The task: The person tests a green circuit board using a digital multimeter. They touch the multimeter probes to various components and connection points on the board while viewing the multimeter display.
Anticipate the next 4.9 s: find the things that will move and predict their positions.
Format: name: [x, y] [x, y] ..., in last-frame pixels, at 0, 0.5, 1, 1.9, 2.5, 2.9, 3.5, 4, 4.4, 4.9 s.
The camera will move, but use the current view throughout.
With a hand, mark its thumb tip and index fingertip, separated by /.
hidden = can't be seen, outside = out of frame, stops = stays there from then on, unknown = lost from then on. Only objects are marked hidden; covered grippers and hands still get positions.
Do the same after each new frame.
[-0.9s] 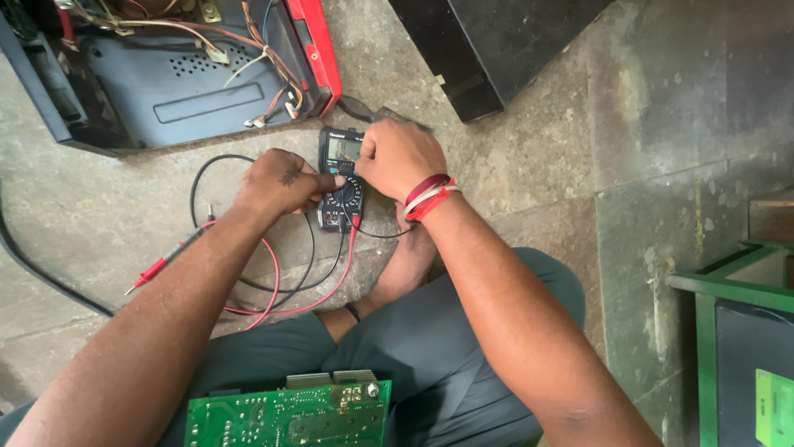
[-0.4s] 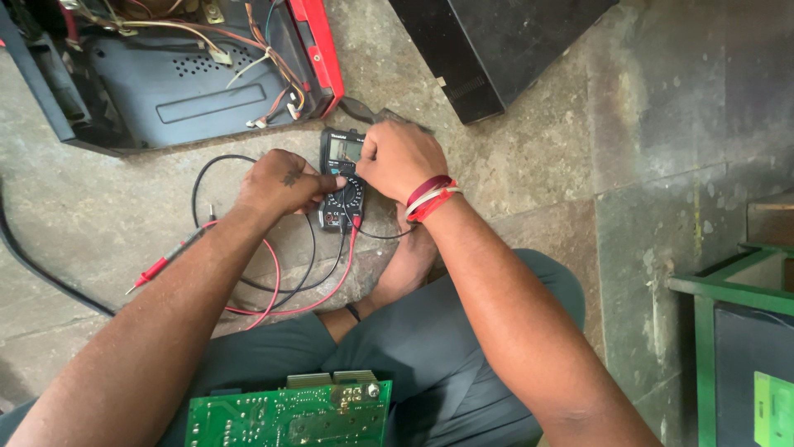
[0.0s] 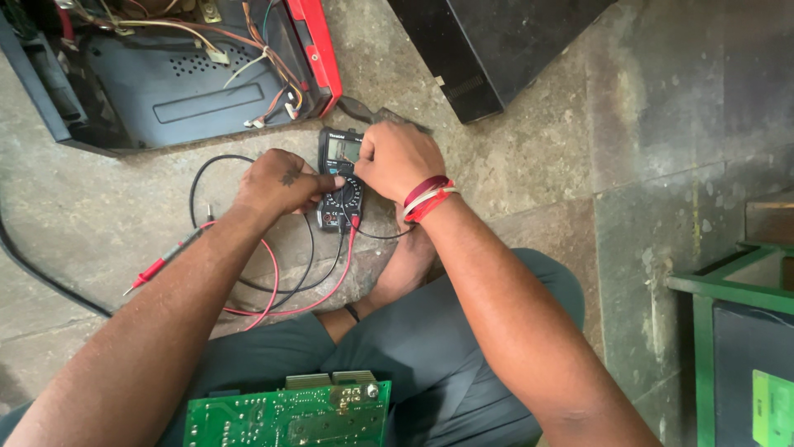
thin black wire with stripped ends: [385, 237] [387, 240] [388, 240] [388, 239] [388, 237] [389, 237] [389, 237] [395, 235] stops
left hand: [339, 184]/[313, 199] [341, 184]/[315, 199] [342, 183]/[314, 201] [343, 185]/[314, 201] [342, 185]/[314, 202] [342, 185]/[314, 201] [341, 185]/[314, 200] [337, 184]/[312, 199] [326, 185]/[306, 193] [335, 183]/[301, 188]
right hand: [360, 164]/[368, 164] [358, 163]/[366, 163] [359, 164]/[364, 162] [361, 163]/[366, 163] [363, 161]/[371, 160] [365, 164]/[372, 165] [365, 164]/[371, 163] [375, 150]/[382, 149] [373, 134]/[380, 132] [373, 154]/[380, 154]

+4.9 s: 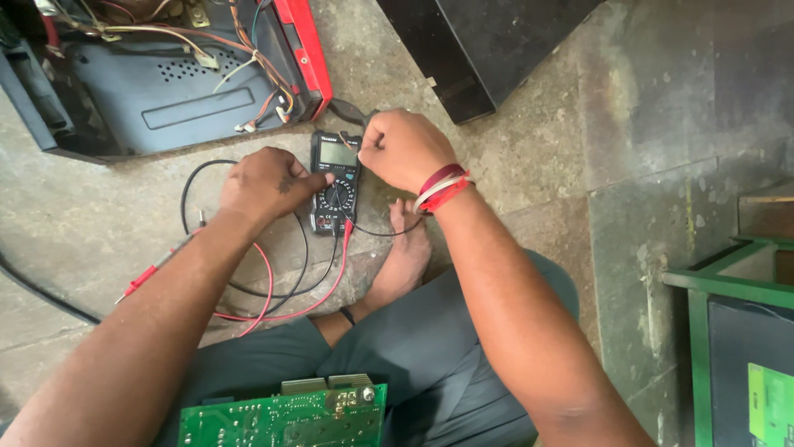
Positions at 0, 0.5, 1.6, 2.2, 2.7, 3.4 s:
thin black wire with stripped ends: [395, 233] [393, 241] [390, 231] [388, 249] stops
left hand: [329, 184]/[294, 190] [323, 183]/[301, 198] [340, 201]/[313, 205] [332, 204]/[327, 191] [328, 207]/[327, 193] [331, 196]/[312, 189]
right hand: [365, 153]/[372, 154] [375, 148]/[374, 145] [367, 151]/[370, 150] [355, 162]/[363, 157] [354, 161]/[363, 157] [340, 147]/[330, 125]

